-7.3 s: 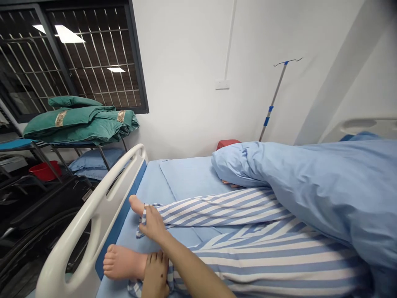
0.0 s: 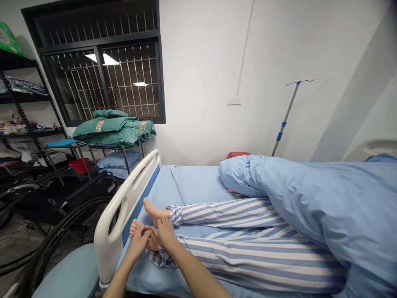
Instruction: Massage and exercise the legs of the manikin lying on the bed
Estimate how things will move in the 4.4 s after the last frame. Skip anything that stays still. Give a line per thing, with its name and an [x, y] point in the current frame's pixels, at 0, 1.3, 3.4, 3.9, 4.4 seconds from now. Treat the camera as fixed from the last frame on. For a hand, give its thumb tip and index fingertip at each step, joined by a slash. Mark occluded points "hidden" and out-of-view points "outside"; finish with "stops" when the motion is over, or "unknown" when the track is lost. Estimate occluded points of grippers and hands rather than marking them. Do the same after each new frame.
manikin in striped pajamas: [248, 233] [234, 225] [239, 230] [241, 230] [241, 234]
left hand: [149, 230]/[150, 231] [149, 199]/[150, 199] [146, 212]/[144, 212] unknown
right hand: [152, 228]/[156, 220] [153, 222]/[157, 212] [152, 221]/[157, 210] [146, 237]/[147, 227] [142, 253]/[146, 228]

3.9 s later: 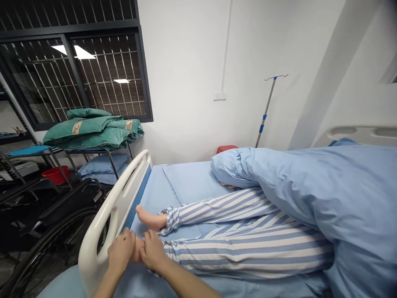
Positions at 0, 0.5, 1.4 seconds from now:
right hand: [144, 249]/[144, 237] [140, 268]/[142, 238] [142, 271]/[143, 238]

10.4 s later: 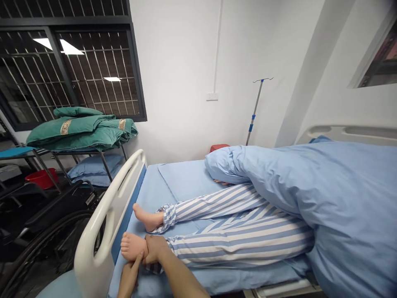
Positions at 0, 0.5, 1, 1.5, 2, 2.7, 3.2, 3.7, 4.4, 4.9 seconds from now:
manikin in striped pajamas: [236, 223] [235, 221] [234, 223] [233, 220] [229, 218] [230, 219] [232, 218] [236, 216] [219, 210] [227, 208]
left hand: [144, 256]/[139, 274] [153, 251]/[149, 264] [157, 241]/[157, 242] [166, 219]/[167, 211] [163, 221]/[157, 211] [164, 219]/[166, 214] [169, 222]/[171, 219] [163, 201]/[165, 207] [169, 202]/[169, 205] [180, 193]/[182, 199]
right hand: [131, 219]/[132, 216] [141, 231]/[142, 223] [170, 232]/[172, 228] [177, 231]/[180, 231] [177, 232]/[180, 231] [176, 232]/[180, 231] [177, 231]/[178, 233] [166, 197]/[166, 204] [174, 192]/[176, 201] [184, 189]/[187, 197]

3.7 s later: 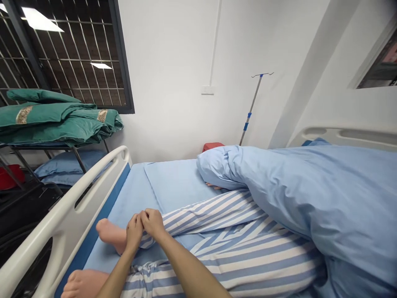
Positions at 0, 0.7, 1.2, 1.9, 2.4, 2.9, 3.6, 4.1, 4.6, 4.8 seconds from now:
manikin in striped pajamas: [230, 237] [209, 226] [218, 225] [223, 224] [227, 224] [229, 227] [223, 228] [216, 227] stops
left hand: [139, 216]/[142, 222] [148, 213]/[149, 217] [162, 203]/[164, 210] [184, 197]/[184, 203] [194, 193]/[197, 199] [198, 198]/[198, 204] [146, 218]/[146, 222] [137, 225]/[138, 225] [150, 210]/[152, 213] [153, 207]/[156, 214]
right hand: [143, 211]/[143, 219] [155, 202]/[156, 213] [167, 198]/[171, 208] [188, 194]/[191, 203] [200, 189]/[201, 199] [204, 193]/[204, 200] [196, 199]/[197, 203] [136, 216]/[138, 223] [151, 204]/[151, 215] [158, 203]/[157, 214]

